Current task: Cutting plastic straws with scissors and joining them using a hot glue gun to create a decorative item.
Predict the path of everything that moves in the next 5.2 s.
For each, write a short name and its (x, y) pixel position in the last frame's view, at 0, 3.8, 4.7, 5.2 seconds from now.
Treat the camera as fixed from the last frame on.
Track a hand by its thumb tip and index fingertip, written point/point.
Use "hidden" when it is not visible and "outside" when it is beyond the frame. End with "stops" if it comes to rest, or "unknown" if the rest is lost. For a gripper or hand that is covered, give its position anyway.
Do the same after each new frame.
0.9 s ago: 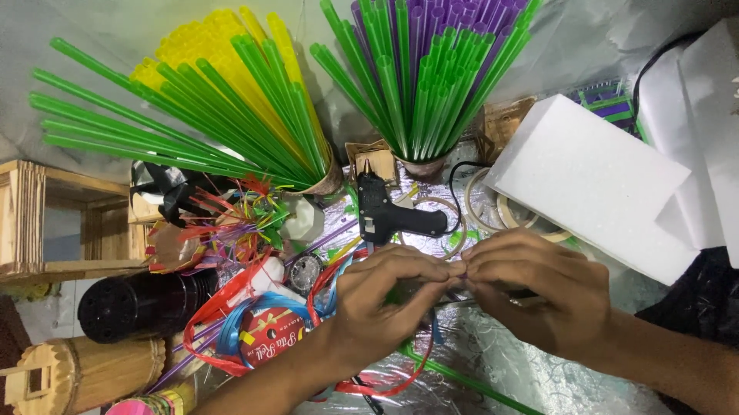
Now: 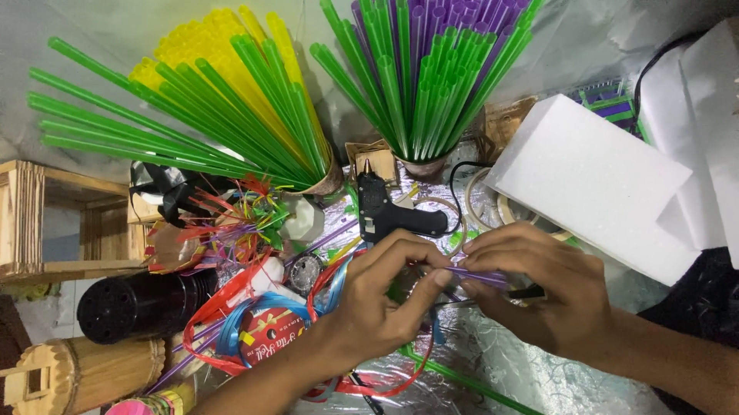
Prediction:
left hand: (445, 272)/(444, 266) (451, 306)/(454, 293) (440, 325)/(457, 313) (439, 334)/(441, 332)

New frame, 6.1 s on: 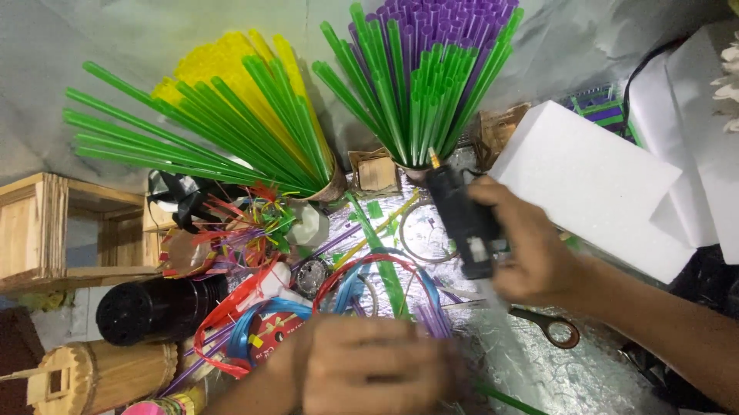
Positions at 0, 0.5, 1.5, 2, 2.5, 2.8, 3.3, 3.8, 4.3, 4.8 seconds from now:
black hot glue gun: (464, 219) (552, 244) (498, 273) (503, 274) (503, 274) (504, 273) (499, 274) (406, 259) (375, 208) (381, 214)
fringed purple straw piece: hidden (390, 245) (400, 257) (401, 255) (401, 255) (399, 254) (396, 253) (366, 251) (369, 248) (413, 275)
left hand: (412, 414)/(450, 382) (405, 307)/(394, 310) (395, 310)/(374, 327) (394, 316)/(375, 329) (394, 318)/(375, 329) (395, 315)/(375, 327) (384, 313)/(370, 325) (328, 311)/(336, 316) (368, 290)/(340, 317) (413, 289)/(382, 307)
right hand: (468, 259)/(459, 211) (551, 278)/(517, 267) (502, 295)/(510, 303) (504, 298)/(517, 305) (502, 299)/(525, 304) (503, 301)/(522, 303) (497, 301)/(514, 304) (430, 280)/(417, 241) (408, 234)/(402, 209) (427, 247)/(429, 243)

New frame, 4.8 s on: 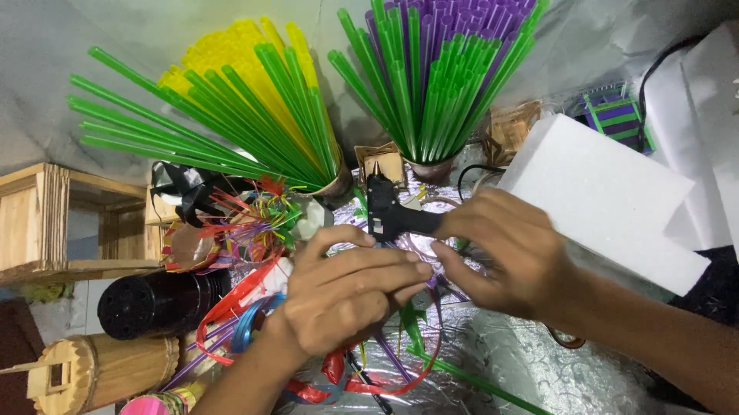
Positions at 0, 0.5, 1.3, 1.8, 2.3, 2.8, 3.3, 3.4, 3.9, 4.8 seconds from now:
fringed purple straw piece: (427, 274) (441, 272) (438, 272) (435, 272) (435, 267) (438, 269) (440, 271) (440, 268) (442, 251) (444, 226)
left hand: (427, 288)/(394, 306) (397, 291)/(418, 285) (407, 302)/(390, 319) (408, 296)/(390, 311) (434, 284)/(431, 281) (428, 280)/(432, 274) (433, 277)/(437, 267) (430, 275)/(436, 266) (430, 270)/(436, 264) (445, 371)/(421, 362)
right hand: (438, 245)/(440, 241) (442, 284)/(451, 271) (435, 291)/(443, 271) (436, 293)/(438, 277) (430, 295)/(442, 284) (435, 299)/(438, 287) (439, 292)/(444, 276) (440, 290)/(444, 276) (443, 284)/(444, 275) (469, 245)/(489, 236)

